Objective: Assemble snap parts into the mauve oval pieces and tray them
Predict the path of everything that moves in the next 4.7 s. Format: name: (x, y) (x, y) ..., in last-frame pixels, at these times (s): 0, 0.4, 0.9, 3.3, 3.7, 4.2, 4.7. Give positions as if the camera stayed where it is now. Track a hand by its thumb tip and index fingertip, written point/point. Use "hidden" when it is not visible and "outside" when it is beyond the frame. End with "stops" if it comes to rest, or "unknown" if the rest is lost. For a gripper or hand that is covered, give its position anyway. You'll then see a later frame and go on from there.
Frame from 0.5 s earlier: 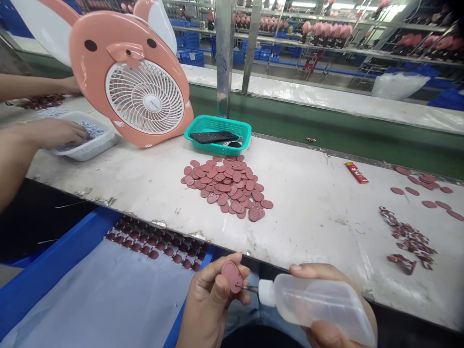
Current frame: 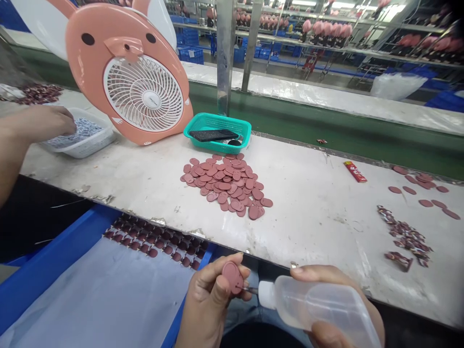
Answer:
clear glue bottle with needle tip: (320, 309) (319, 305) (325, 302) (292, 182) stops
mauve oval piece: (233, 276) (231, 277) (231, 275) hidden (230, 306) stops
small brown and white figure part: (321, 141) (321, 141) (321, 141) (274, 213) (243, 298) (242, 314) (237, 329)
right hand: (322, 324)/(303, 276) (320, 325)/(303, 273) (324, 318)/(306, 266) (284, 210)/(278, 206) (248, 301)/(236, 297) (250, 311)/(235, 314) (252, 319)/(234, 322)

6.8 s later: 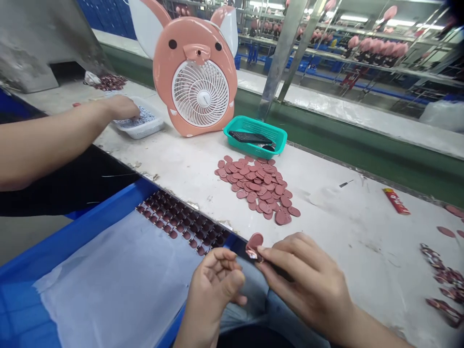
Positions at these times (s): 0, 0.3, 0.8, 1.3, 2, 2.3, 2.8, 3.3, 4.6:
clear glue bottle with needle tip: (327, 196) (327, 196) (327, 196) (327, 196) (322, 195) (320, 208) (290, 245) (387, 284) (369, 295)
mauve oval piece: (255, 242) (227, 243) (175, 240) (179, 243) hidden hidden hidden hidden hidden
small brown and white figure part: (253, 253) (218, 256) (168, 243) (173, 246) hidden hidden hidden hidden hidden
mauve oval piece: hidden hidden hidden hidden hidden (242, 204) (261, 255) (254, 256) (261, 262)
left hand: (244, 267)/(238, 257) (228, 257)/(222, 260) (174, 241)/(172, 242) (179, 242)/(176, 240) (243, 194)/(242, 189) (243, 206)/(244, 204) (270, 265)/(261, 246) (253, 258)/(254, 241) (264, 271)/(259, 248)
right hand: (266, 262)/(259, 255) (231, 264)/(224, 256) (259, 268)/(250, 266) (278, 260)/(271, 256) (311, 195)/(316, 192) (308, 206)/(304, 204) (271, 242)/(269, 237) (393, 304)/(349, 258) (372, 318)/(335, 270)

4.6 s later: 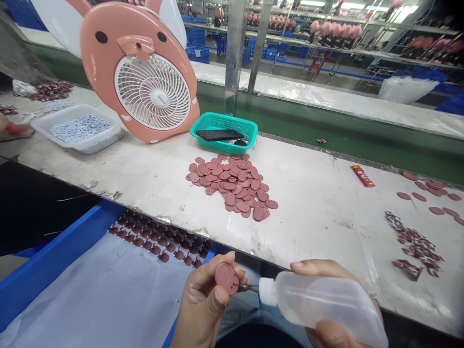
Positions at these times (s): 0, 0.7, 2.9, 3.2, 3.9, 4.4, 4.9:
clear glue bottle with needle tip: (323, 304) (321, 295) (293, 175) stops
mauve oval piece: (227, 277) (225, 278) hidden hidden (230, 310) (226, 307) (226, 319)
small brown and white figure part: (321, 141) (321, 141) (350, 116) hidden hidden hidden hidden
right hand: (330, 325)/(299, 273) (326, 309)/(302, 263) (344, 116)/(333, 121) (263, 297)/(253, 288) (243, 327)/(238, 314) (242, 321)/(234, 312) (246, 342)/(238, 341)

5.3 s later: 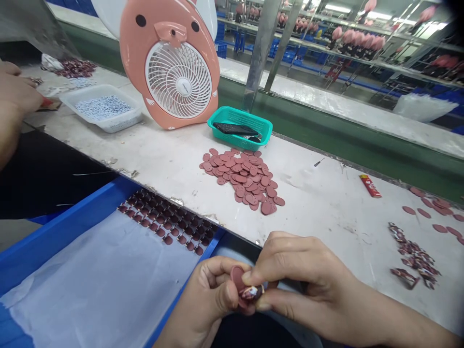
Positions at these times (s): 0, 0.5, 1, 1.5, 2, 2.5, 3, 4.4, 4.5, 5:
clear glue bottle with needle tip: (304, 175) (304, 175) (304, 175) (304, 175) (304, 175) (304, 175) (304, 175) (306, 180) (301, 195) (281, 242)
mauve oval piece: (239, 284) (236, 286) (239, 280) (236, 277) (220, 241) (168, 247) (174, 250) (180, 245) stops
small brown and white figure part: (252, 292) (247, 291) (249, 287) (246, 281) (211, 255) (159, 247) (165, 253) (177, 241) stops
mauve oval piece: hidden hidden hidden hidden hidden hidden hidden (236, 190) (241, 203) (256, 259)
left hand: (245, 283)/(248, 279) (238, 281)/(245, 277) (242, 278)/(247, 275) (233, 272)/(245, 264) (226, 258)/(211, 255) (168, 245)/(164, 248) (174, 248)/(172, 249) (241, 194)/(242, 194) (245, 206)/(251, 203) (271, 280)/(255, 246)
right hand: (257, 312)/(245, 291) (253, 298)/(241, 295) (253, 293)/(244, 294) (251, 284)/(244, 282) (228, 262)/(221, 250) (227, 294)/(223, 294) (259, 261)/(253, 260) (300, 178)/(297, 176) (292, 193)/(287, 191) (263, 241)/(261, 239)

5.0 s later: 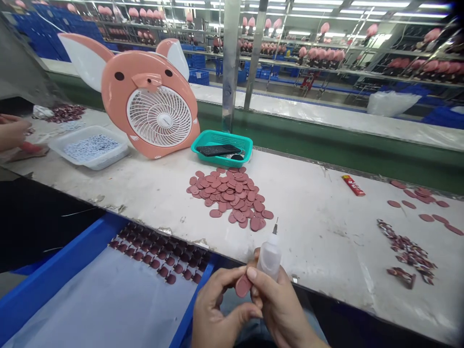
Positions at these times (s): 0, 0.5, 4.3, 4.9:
clear glue bottle with needle tip: (269, 261) hidden (301, 197) (301, 197)
mauve oval piece: (244, 285) (218, 285) hidden hidden
small brown and white figure part: hidden hidden (345, 154) (366, 136)
left hand: (259, 307)/(243, 270) (219, 286)/(224, 274) unknown

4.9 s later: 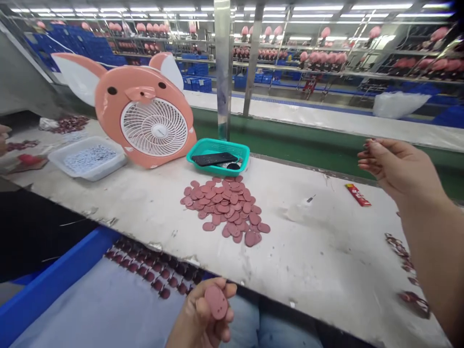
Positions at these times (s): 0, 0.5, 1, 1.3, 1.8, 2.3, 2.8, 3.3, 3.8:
mauve oval piece: hidden outside outside outside outside outside outside outside (214, 311)
small brown and white figure part: (368, 146) outside outside outside outside outside outside outside (221, 322)
right hand: (369, 147)/(357, 149) outside outside outside outside outside outside outside (229, 327)/(216, 325)

